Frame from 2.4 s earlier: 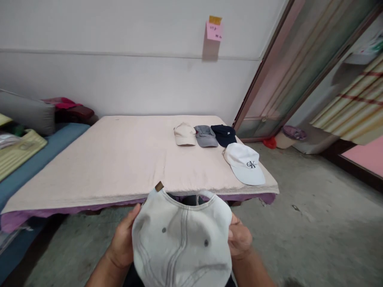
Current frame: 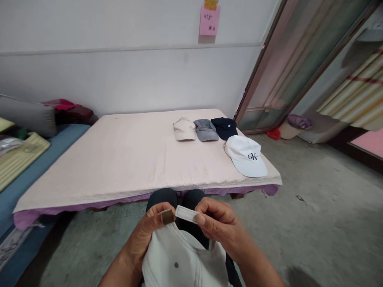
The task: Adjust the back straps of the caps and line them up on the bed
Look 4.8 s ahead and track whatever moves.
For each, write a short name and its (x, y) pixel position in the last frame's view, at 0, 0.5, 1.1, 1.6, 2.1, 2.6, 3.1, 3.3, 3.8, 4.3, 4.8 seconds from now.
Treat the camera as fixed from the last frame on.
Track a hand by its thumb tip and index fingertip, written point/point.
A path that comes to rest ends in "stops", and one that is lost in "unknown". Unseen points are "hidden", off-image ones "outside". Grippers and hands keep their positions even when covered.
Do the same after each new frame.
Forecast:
left hand: (171, 212)/(171, 216) (170, 215)/(170, 218) (169, 215)/(170, 220) (173, 216)/(171, 224) (175, 215)/(174, 225) (173, 214)/(174, 225) (175, 217)/(175, 225) (176, 217)/(175, 225) (177, 216)/(172, 224) stops
right hand: (197, 214)/(203, 226) (192, 219)/(198, 228) (189, 220)/(193, 233) (186, 214)/(192, 227) (185, 214)/(192, 225) (185, 216)/(190, 228) (183, 217)/(191, 227) (183, 213)/(191, 223) (182, 213)/(191, 223) (184, 209)/(190, 218) (184, 213)/(191, 222)

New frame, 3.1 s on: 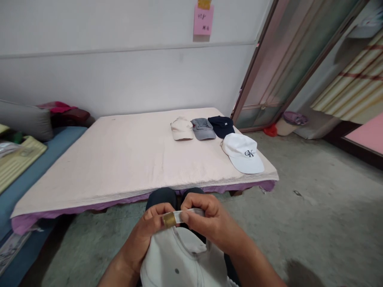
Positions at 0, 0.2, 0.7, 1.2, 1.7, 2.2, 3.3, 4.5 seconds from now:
right hand: (180, 214)/(188, 223) (179, 210)/(187, 219) (179, 210)/(187, 219) (180, 206)/(187, 215) (181, 209)/(187, 218) (180, 209)/(186, 216) (179, 210)/(186, 219) (181, 206)/(184, 217)

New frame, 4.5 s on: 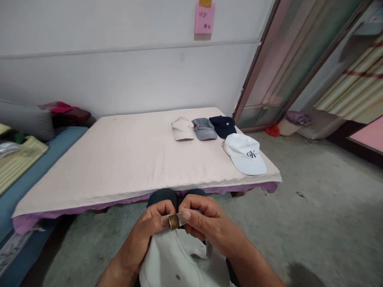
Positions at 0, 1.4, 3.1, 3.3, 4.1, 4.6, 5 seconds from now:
pale blue cap with polo logo: (183, 260) (175, 264) (178, 270) (179, 271) (177, 268) stops
left hand: (174, 214)/(171, 222) (171, 220)/(170, 225) (173, 231)/(176, 227) (166, 242)/(174, 228) (174, 232)/(184, 222) (178, 231)/(190, 224) (173, 227)/(183, 225)
right hand: (182, 210)/(185, 221) (189, 216)/(192, 220) (182, 226)/(181, 216) (181, 225)/(182, 215) (176, 228)/(178, 217) (176, 228)/(176, 220) (176, 226)/(175, 220)

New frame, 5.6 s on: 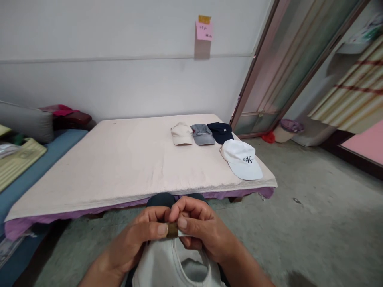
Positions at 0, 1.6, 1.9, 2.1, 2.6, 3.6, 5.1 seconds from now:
pale blue cap with polo logo: (175, 263) (165, 205) (181, 199) (196, 190) (203, 159) (203, 163) (202, 161)
right hand: (179, 219)/(174, 219) (220, 217)/(200, 211) (213, 209)/(205, 201) (217, 184)/(211, 179) (217, 148)/(215, 143) (216, 154)/(216, 152) (158, 138)/(173, 109)

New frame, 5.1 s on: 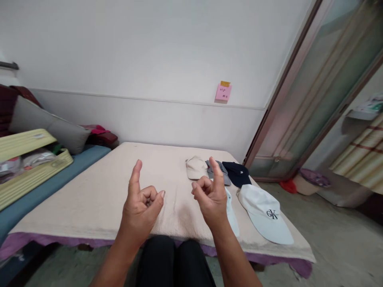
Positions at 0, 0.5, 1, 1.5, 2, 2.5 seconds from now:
left hand: (163, 191)/(138, 163) (165, 198)/(129, 160) (156, 202)/(145, 185) (174, 245)/(172, 256) (169, 246)/(168, 257) (161, 245)/(160, 256)
right hand: (195, 183)/(212, 159) (212, 190)/(237, 158) (205, 198)/(219, 172) (181, 248)/(180, 256) (178, 241)/(176, 247) (168, 241)/(164, 240)

